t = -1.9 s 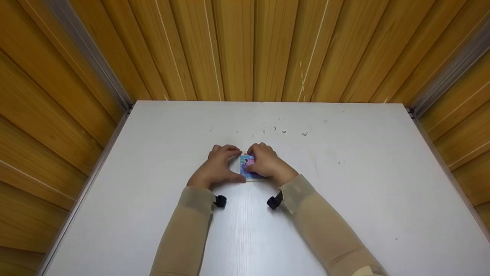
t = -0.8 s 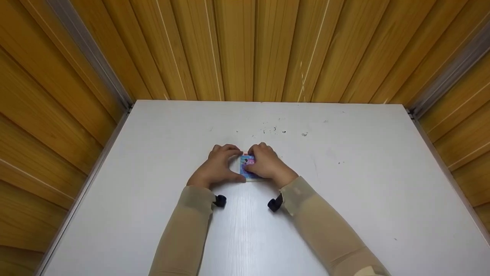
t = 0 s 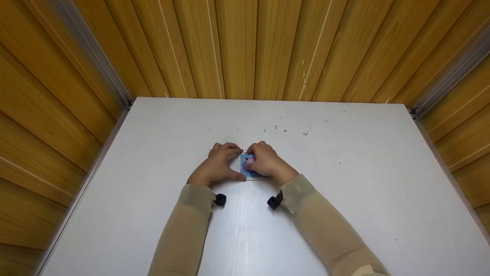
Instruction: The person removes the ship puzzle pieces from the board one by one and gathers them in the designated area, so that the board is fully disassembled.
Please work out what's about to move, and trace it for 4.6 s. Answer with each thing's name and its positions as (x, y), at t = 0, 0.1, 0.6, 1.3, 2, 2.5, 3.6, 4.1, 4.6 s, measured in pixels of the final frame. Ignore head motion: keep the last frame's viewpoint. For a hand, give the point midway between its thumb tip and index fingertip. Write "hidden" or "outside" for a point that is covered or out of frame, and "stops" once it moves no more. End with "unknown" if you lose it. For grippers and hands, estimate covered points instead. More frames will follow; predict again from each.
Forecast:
light blue corner puzzle piece with dark spot: (245, 158) (245, 158) (245, 158) (245, 158) (245, 158) (245, 158) (244, 157) (245, 155) (259, 143)
right hand: (251, 163) (251, 162) (251, 163) (254, 163) (253, 161) (253, 157) (250, 158) (252, 157) (265, 144)

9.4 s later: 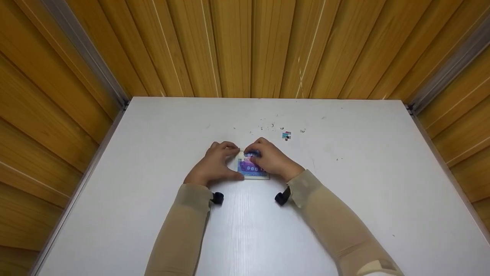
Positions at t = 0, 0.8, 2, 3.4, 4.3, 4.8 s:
blue puzzle piece with ship cabin windows: (252, 154) (252, 155) (255, 148) (299, 130) (301, 135) (301, 134)
right hand: (251, 158) (253, 157) (256, 150) (303, 134) (304, 138) (299, 134)

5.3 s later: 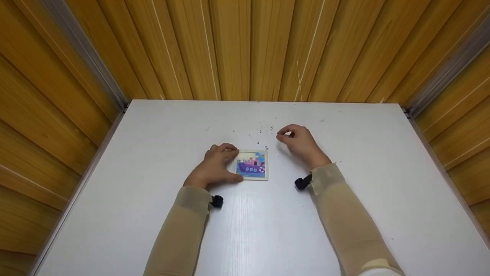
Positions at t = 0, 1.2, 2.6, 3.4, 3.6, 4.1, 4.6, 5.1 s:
right hand: (282, 138) (262, 155) stops

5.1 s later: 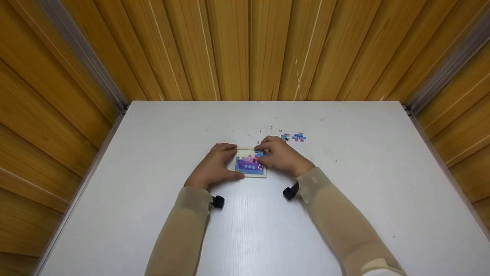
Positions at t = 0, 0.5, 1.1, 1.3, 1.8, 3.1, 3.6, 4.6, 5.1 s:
sky blue corner puzzle piece: (260, 154) (260, 149) (271, 140) (279, 139) (294, 136) (310, 138) (313, 137) (314, 138) hidden
right hand: (259, 157) (260, 153) (272, 144) (282, 143) (297, 139) (314, 141) (318, 140) (317, 141) (301, 140)

